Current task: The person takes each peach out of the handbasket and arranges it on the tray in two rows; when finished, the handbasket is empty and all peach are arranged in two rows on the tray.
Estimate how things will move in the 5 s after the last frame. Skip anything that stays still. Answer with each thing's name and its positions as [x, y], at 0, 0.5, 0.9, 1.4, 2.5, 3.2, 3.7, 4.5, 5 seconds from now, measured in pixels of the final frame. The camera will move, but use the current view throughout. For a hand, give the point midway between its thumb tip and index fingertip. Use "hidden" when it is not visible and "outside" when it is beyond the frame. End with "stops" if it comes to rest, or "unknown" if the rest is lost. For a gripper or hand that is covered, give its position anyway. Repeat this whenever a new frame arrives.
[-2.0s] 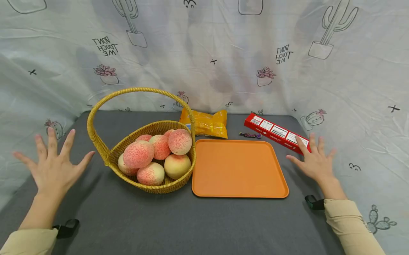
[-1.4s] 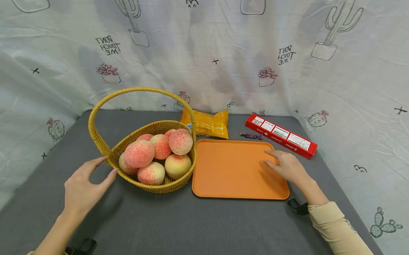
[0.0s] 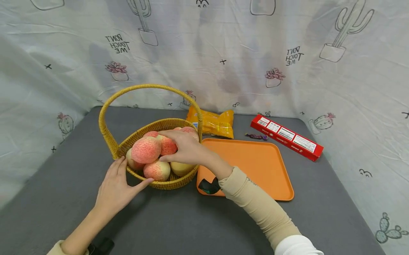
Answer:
pink speckled peach: [146, 150] [146, 150] [144, 150] [149, 146] [217, 136] [231, 125] [222, 133] [213, 141] [213, 143]
right hand: [156, 147] [141, 147] [140, 148] [145, 146] [216, 134] [233, 123] [222, 131] [212, 139] [208, 142]

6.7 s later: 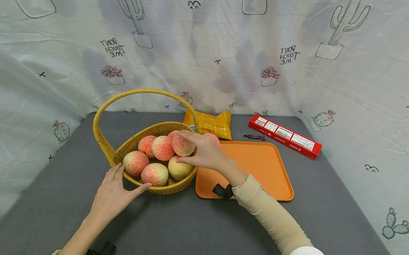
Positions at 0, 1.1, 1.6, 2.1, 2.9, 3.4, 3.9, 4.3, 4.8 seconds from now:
pink and cream speckled peach: [183, 143] [181, 147] [182, 147] [196, 146] [225, 137] [233, 138] [233, 141] [230, 143] [230, 143]
right hand: [174, 147] [175, 148] [178, 148] [196, 146] [226, 134] [233, 134] [233, 137] [229, 139] [229, 140]

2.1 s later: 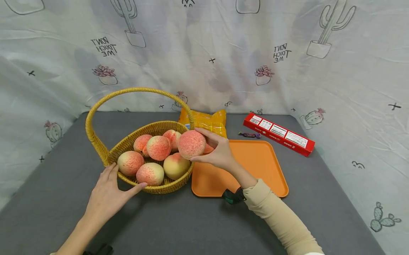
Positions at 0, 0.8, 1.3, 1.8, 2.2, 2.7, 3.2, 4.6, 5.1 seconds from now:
pink and cream speckled peach: [192, 145] [221, 136] [228, 136] [228, 139] [225, 141] [225, 142] [224, 145] stops
right hand: [191, 144] [221, 133] [229, 132] [228, 136] [225, 137] [224, 139] [224, 141] [172, 151] [152, 151]

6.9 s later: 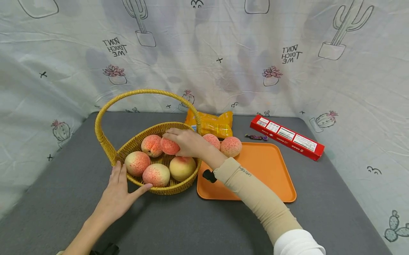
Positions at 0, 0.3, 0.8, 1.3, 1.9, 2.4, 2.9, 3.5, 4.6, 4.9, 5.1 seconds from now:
reddish pink peach: [171, 145] [172, 147] [185, 146] [207, 144] [232, 139] [253, 139] [257, 143] [252, 145] stops
right hand: [166, 146] [167, 149] [182, 146] [205, 143] [231, 137] [252, 136] [256, 141] [251, 143] [246, 135] [221, 145] [201, 155]

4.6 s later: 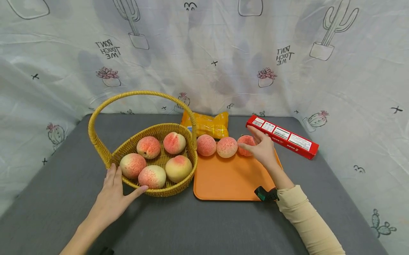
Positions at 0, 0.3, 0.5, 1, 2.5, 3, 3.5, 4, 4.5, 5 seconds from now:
yellow peach with red blush: [179, 169] [179, 169] [179, 169] [179, 169] [177, 159] [184, 158] [204, 153] [226, 153] [249, 153] [267, 151]
right hand: [242, 135] [216, 145] [197, 156] [170, 164] [171, 159] [180, 156] [202, 151] [225, 150] [249, 149] [267, 147]

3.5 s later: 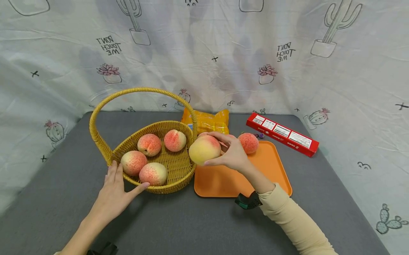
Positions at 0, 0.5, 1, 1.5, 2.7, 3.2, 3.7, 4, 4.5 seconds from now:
yellow peach with red blush: [205, 150] [227, 150] [250, 151] [268, 148] [270, 147] [269, 143] stops
right hand: [203, 148] [226, 148] [250, 146] [268, 144] [269, 145] [267, 143] [268, 136] [256, 133] [220, 147]

